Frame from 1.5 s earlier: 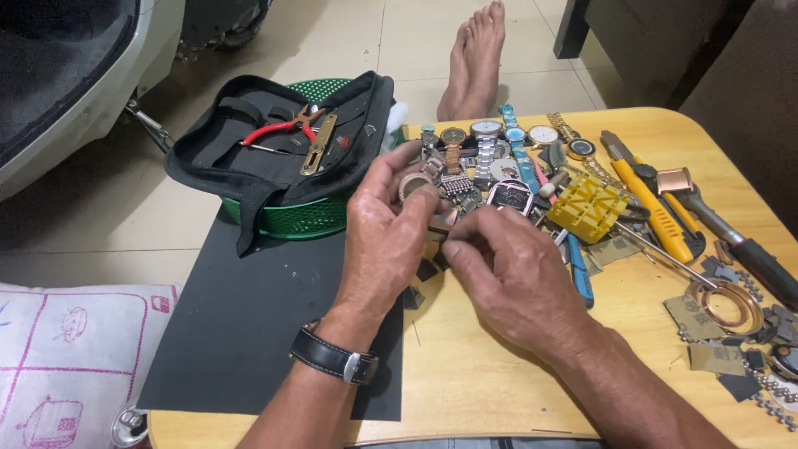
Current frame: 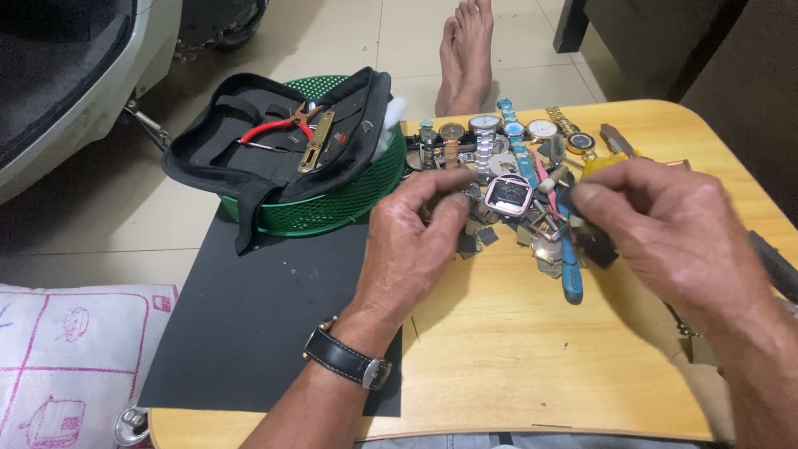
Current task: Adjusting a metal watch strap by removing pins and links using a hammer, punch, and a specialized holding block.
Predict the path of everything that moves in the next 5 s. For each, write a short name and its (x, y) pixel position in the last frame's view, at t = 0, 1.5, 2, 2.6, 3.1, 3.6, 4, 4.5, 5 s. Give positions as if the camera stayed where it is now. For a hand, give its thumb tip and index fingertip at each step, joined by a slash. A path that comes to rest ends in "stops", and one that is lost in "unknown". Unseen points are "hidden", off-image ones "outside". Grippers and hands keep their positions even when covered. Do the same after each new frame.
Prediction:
small piece of sandpaper: (594, 241) hidden (486, 194) (485, 210) (484, 212) (480, 209) (478, 208) hidden hidden
left hand: (461, 203)/(473, 176) (473, 206)/(477, 220) (471, 206)/(480, 213) (466, 226)/(468, 167) (468, 228)/(473, 173) (470, 230)/(468, 175) (466, 227)/(467, 176) stops
right hand: (588, 199)/(582, 205) (490, 214)/(495, 184) (493, 211)/(489, 195) (498, 212)/(495, 186) (493, 215)/(496, 191) (490, 213)/(488, 192) stops

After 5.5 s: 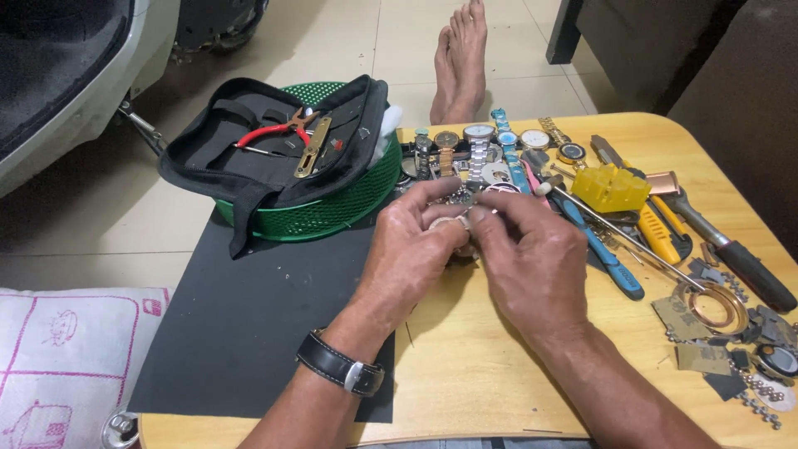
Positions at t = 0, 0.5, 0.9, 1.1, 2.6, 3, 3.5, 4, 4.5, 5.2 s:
metal link wristwatch: (448, 226) (455, 229) (450, 228) (458, 225) (464, 227) (469, 227) (473, 227) (472, 226) (472, 224) (472, 218)
small piece of sandpaper: hidden hidden (469, 217) hidden (475, 216) (491, 207) (492, 200) hidden hidden hidden
left hand: (459, 231)/(456, 182) (460, 238)/(464, 187) (459, 236)/(467, 188) (455, 239)/(465, 191) (462, 238)/(472, 187) (480, 242)/(484, 220) (485, 244)/(487, 212) (482, 240)/(481, 209) (480, 241)/(484, 208) (476, 238)/(477, 201)
right hand: (480, 218)/(481, 194) (493, 214)/(495, 195) (475, 212)/(474, 198) (487, 205)/(485, 193) (488, 206)/(499, 187) (510, 199)/(526, 169) (506, 199)/(513, 180) (491, 211)/(512, 180) (498, 207)/(523, 174) (490, 211)/(515, 173)

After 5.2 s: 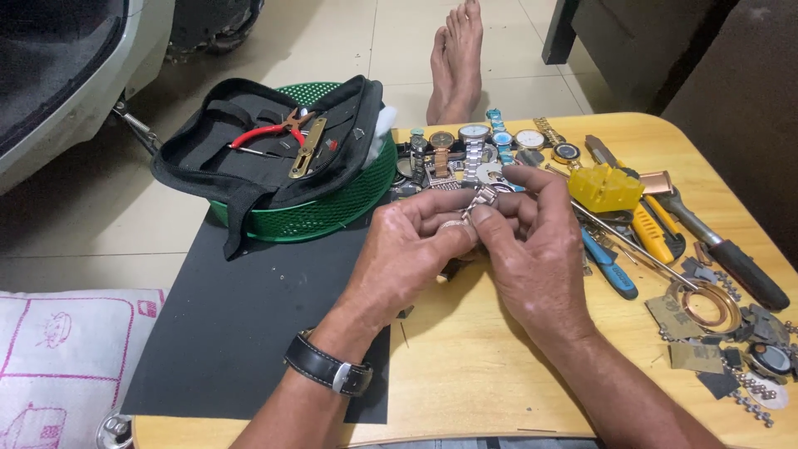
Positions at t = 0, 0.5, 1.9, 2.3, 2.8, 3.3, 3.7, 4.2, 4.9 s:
metal link wristwatch: (466, 217) (461, 232) (467, 240) (464, 238) (464, 235) (454, 218) (442, 224) stops
small piece of sandpaper: hidden (487, 202) (505, 197) (495, 199) (508, 197) (488, 205) (478, 210) (465, 216) (460, 217)
left hand: (469, 237)/(471, 200) (468, 250)/(458, 179) (472, 261)/(476, 201) (468, 258)/(472, 203) (477, 250)/(483, 227) (474, 231)/(467, 199) (465, 242)/(472, 218) (468, 241)/(471, 215) (464, 237)/(469, 211)
right hand: (483, 210)/(508, 172) (477, 212)/(503, 176) (518, 184)/(526, 169) (503, 195)/(515, 173) (522, 184)/(523, 176) (507, 186)/(504, 178) (466, 215)/(480, 202) (476, 209)/(491, 200) (468, 217)/(480, 211)

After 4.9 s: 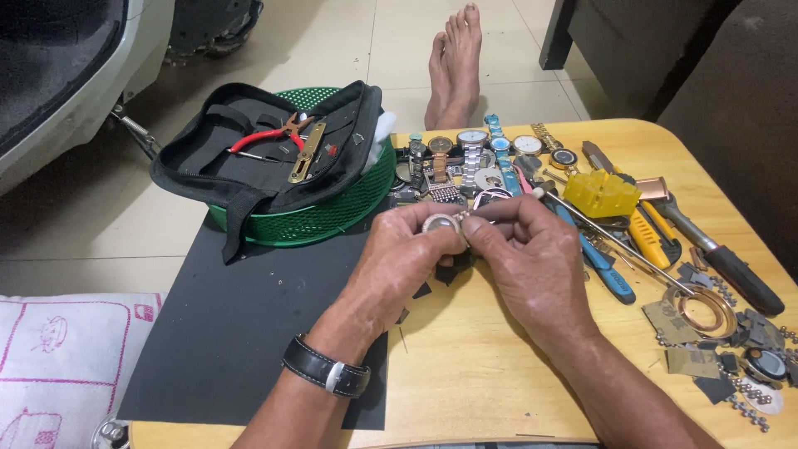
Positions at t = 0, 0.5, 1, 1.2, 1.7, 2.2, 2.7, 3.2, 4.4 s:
small piece of sandpaper: (460, 223) (472, 226) hidden hidden hidden (480, 215) (479, 215) (466, 218) (476, 217)
right hand: (468, 224)/(480, 217) (475, 210)/(488, 204) (473, 217)/(488, 210) (469, 223)/(484, 216) (469, 212)/(483, 210) (484, 204)/(496, 202) (490, 205)/(495, 204) (478, 210)/(484, 209) (487, 206)/(492, 206)

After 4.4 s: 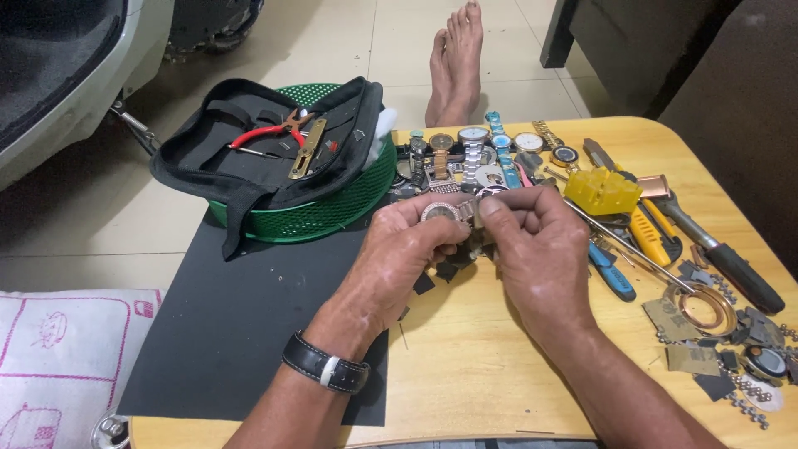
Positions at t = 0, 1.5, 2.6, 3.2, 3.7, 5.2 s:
metal link wristwatch: (440, 216) (440, 221) (441, 219) (440, 216) (442, 218) (469, 221)
left hand: (466, 233)/(468, 199) (467, 236)/(474, 211) (469, 233)/(475, 207) (467, 230)/(473, 204) (469, 233)/(473, 204) (473, 227)/(485, 232)

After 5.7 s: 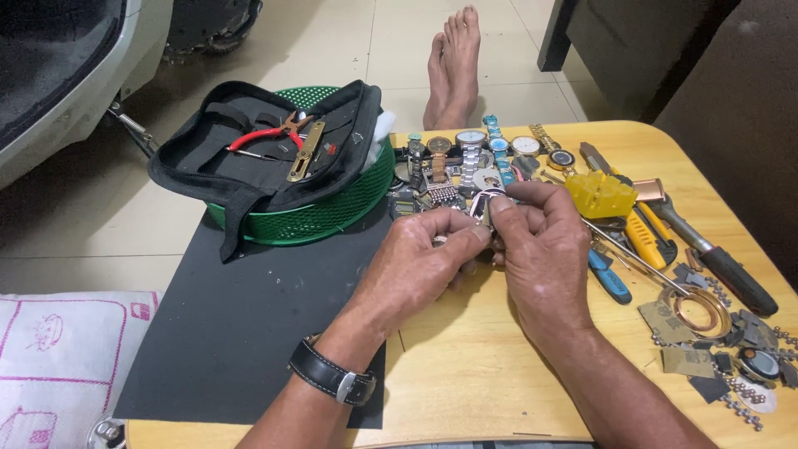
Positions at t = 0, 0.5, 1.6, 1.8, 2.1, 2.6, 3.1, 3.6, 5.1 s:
metal link wristwatch: (455, 238) (462, 239) (461, 234) (456, 228) (461, 229) (460, 230) (458, 231) (470, 214) (457, 239)
small piece of sandpaper: (487, 211) (503, 212) (496, 209) (483, 222) hidden hidden hidden (503, 207) (492, 211)
left hand: (477, 241)/(484, 243) (482, 245)/(484, 246) (477, 244)/(483, 236) (467, 239)/(476, 230) (466, 238)/(479, 232) (467, 238)/(478, 233) (466, 238)/(477, 229) (462, 221)/(472, 210) (474, 246)/(469, 192)
right hand: (501, 202)/(512, 190) (519, 200)/(523, 191) (512, 200)/(518, 188) (496, 206)/(509, 184) (494, 206)/(508, 185) (486, 208)/(504, 187) (482, 211)/(501, 182) (520, 192)/(531, 184) (501, 197)/(524, 183)

